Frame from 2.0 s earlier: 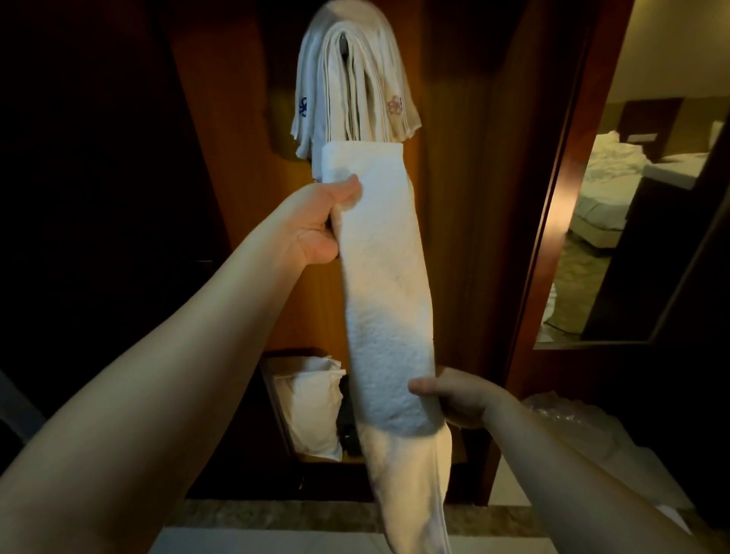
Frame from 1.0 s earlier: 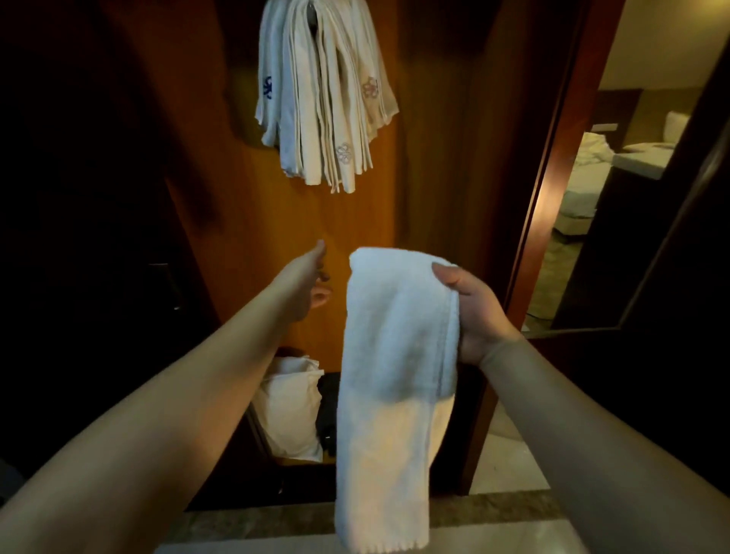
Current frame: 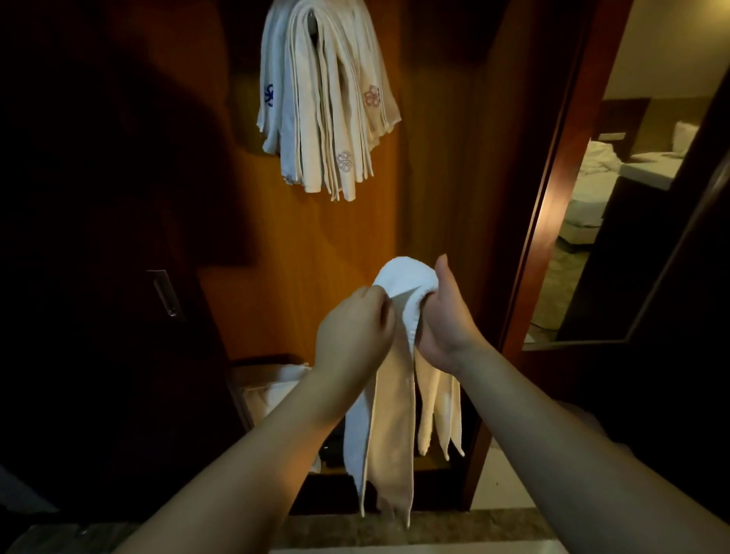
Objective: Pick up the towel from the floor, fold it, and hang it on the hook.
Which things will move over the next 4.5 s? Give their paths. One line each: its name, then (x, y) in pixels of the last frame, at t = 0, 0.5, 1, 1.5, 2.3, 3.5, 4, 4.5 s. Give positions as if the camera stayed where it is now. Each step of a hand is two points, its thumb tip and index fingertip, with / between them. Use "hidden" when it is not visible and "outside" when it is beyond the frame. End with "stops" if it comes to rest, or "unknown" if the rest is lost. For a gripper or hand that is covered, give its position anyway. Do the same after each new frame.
white towel with red flower: (401, 326) (400, 309) (402, 308) (395, 294) (405, 291) (360, 298) (360, 287) (357, 270)
left hand: (389, 300)/(387, 314) (422, 347)/(411, 342) (391, 343)/(394, 338) (370, 311)/(363, 310) (312, 336)/(310, 330) (241, 300)/(249, 274) (217, 320)/(220, 322) (218, 308)/(233, 297)
right hand: (436, 259)/(391, 273) (427, 271)/(388, 285) (431, 259)/(403, 270) (410, 269)/(412, 281) (447, 232)/(448, 237) (451, 259)/(448, 256) (449, 246)/(450, 254) (448, 226)/(440, 229)

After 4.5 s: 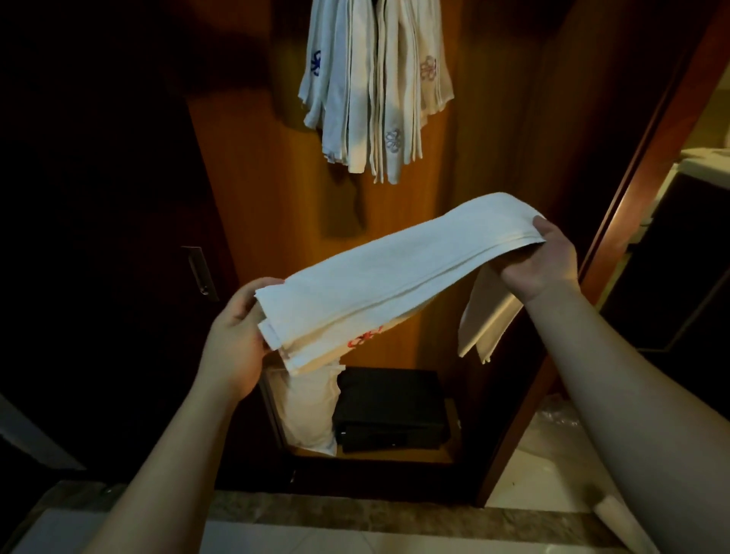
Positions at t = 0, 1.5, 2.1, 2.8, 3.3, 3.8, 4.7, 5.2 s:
white towel with red flower: (416, 263) (304, 100) outside outside outside outside (341, 39) (341, 39)
left hand: (267, 295)/(285, 285) (269, 117)/(310, 111) outside outside outside/(361, 5) (329, 31)/(337, 70) (351, 134)/(344, 130) (415, 381)/(416, 351)
right hand: (520, 219)/(506, 222) (325, 53)/(331, 114) outside outside outside (435, 19)/(423, 66) (430, 135)/(431, 146) (464, 414)/(487, 394)

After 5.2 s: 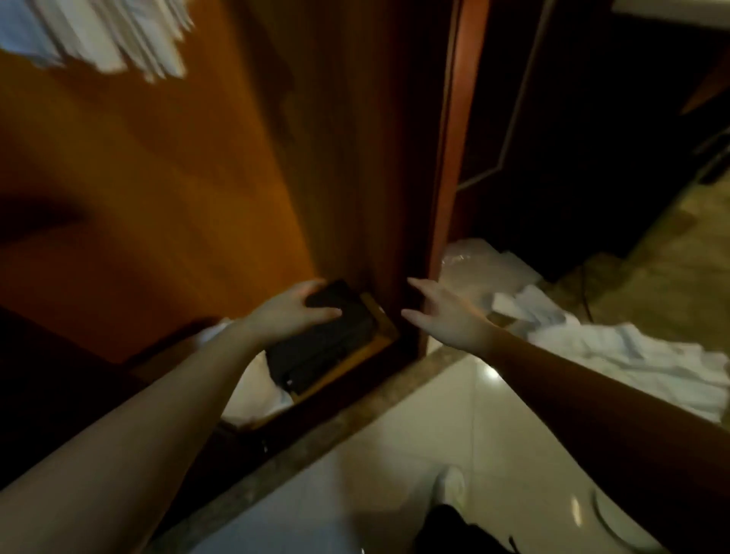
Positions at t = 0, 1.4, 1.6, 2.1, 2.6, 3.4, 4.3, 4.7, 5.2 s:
white towel with red flower: (650, 383) (650, 383) (650, 383) (607, 377) (624, 367) (693, 307) (706, 197) (572, 204) (367, 341)
left hand: (340, 307)/(324, 275) (565, 341)/(563, 344) (555, 360)/(555, 363) (552, 384)/(547, 387) (586, 361)/(587, 364) outside (690, 66)/outside (440, 96)/(466, 48) outside
right hand: (401, 309)/(409, 277) (614, 389)/(609, 399) (586, 389)/(582, 396) (558, 394)/(554, 399) (594, 372)/(592, 371) outside outside outside outside/(631, 23)

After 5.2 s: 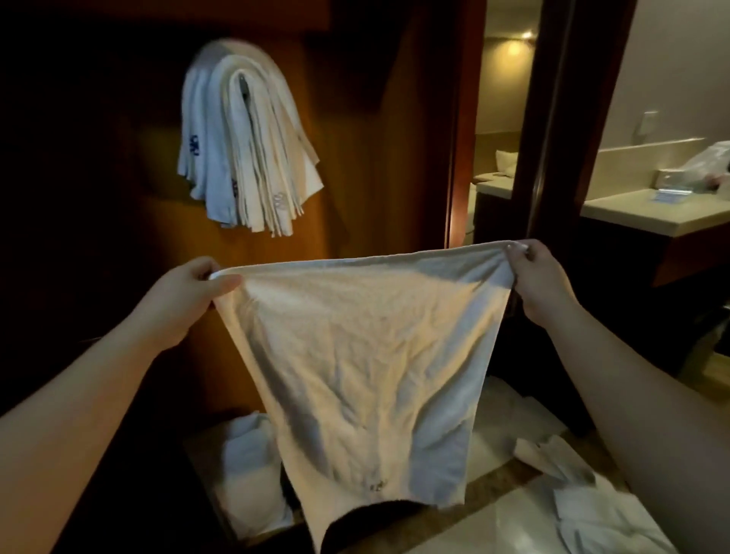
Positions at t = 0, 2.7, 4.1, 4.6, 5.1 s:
white towel with red flower: (371, 371) (301, 472) (303, 463) (300, 436) (284, 464)
left hand: (239, 275)/(231, 288) (280, 368)/(278, 338) (225, 380)/(216, 383) (222, 326)/(215, 332) (200, 345)/(194, 358)
right hand: (510, 239)/(503, 247) (317, 334)/(295, 323) (353, 340)/(342, 345) (377, 299)/(370, 281) (352, 335)/(325, 340)

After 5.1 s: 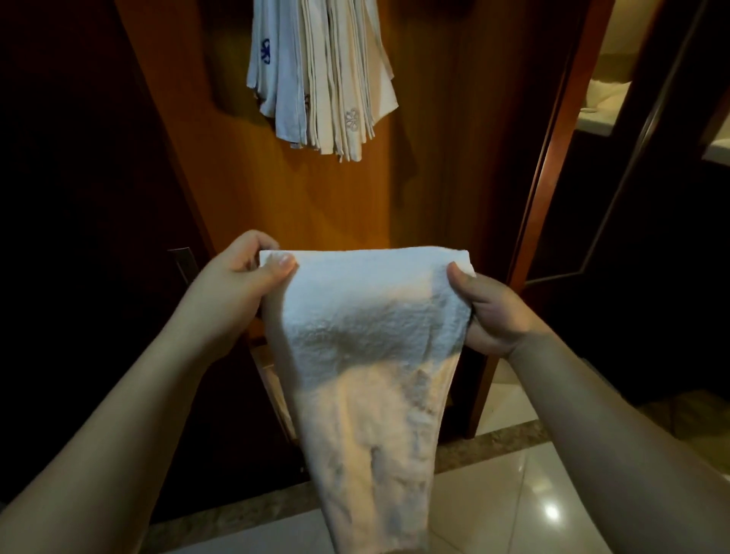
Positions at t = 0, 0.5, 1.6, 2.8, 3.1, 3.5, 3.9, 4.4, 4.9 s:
white towel with red flower: (371, 377) (371, 366) (364, 390) (413, 378) (412, 367) (412, 336) (381, 349) (377, 341) (361, 303)
left hand: (293, 253)/(288, 264) (287, 290)/(303, 291) (353, 330)/(382, 328) (380, 267)/(381, 248) (383, 247)/(387, 236) (406, 278)/(415, 286) (370, 205)/(344, 214) (343, 193)/(337, 199) (328, 206)/(351, 233)
right hand: (445, 261)/(409, 265) (413, 259)/(388, 270) (371, 327)/(338, 333) (427, 224)/(386, 236) (441, 208)/(396, 248) (473, 164)/(417, 185) (429, 284)/(373, 314) (383, 345)/(368, 354) (427, 172)/(368, 197)

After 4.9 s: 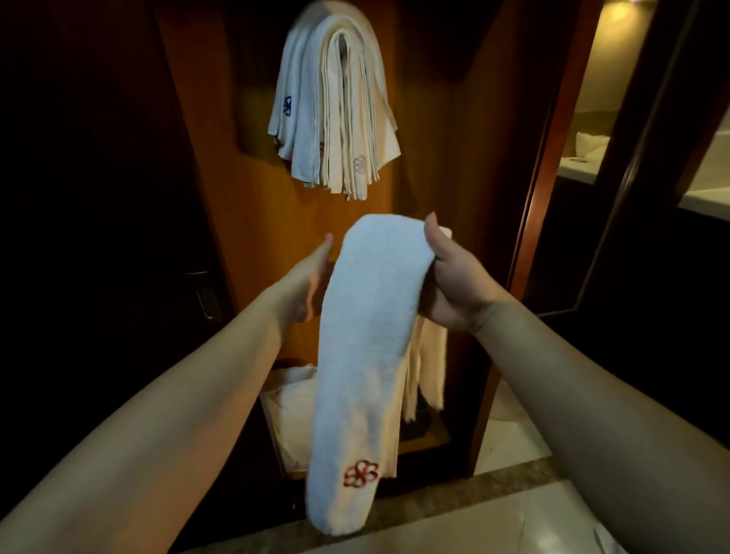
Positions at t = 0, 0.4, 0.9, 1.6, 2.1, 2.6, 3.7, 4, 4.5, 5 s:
white towel with red flower: (367, 320) (365, 191) (348, 145) (355, 97) (348, 25) (339, 5) (328, 17) (301, 81) (301, 81) hidden
left hand: (340, 239)/(358, 263) (281, 211)/(351, 238) (289, 257)/(295, 223) (286, 94)/(301, 103) (288, 12)/(302, 31) outside/(316, 11) (283, 102)/(286, 144) (307, 151)/(317, 168) (385, 270)/(368, 252) (532, 375)/(510, 357)
right hand: (424, 213)/(375, 232) (373, 123)/(358, 154) (379, 48)/(378, 87) (417, 75)/(420, 88) outside/(390, 16) outside (386, 92)/(387, 108) (380, 143)/(377, 164) (426, 283)/(435, 264) (576, 414)/(578, 406)

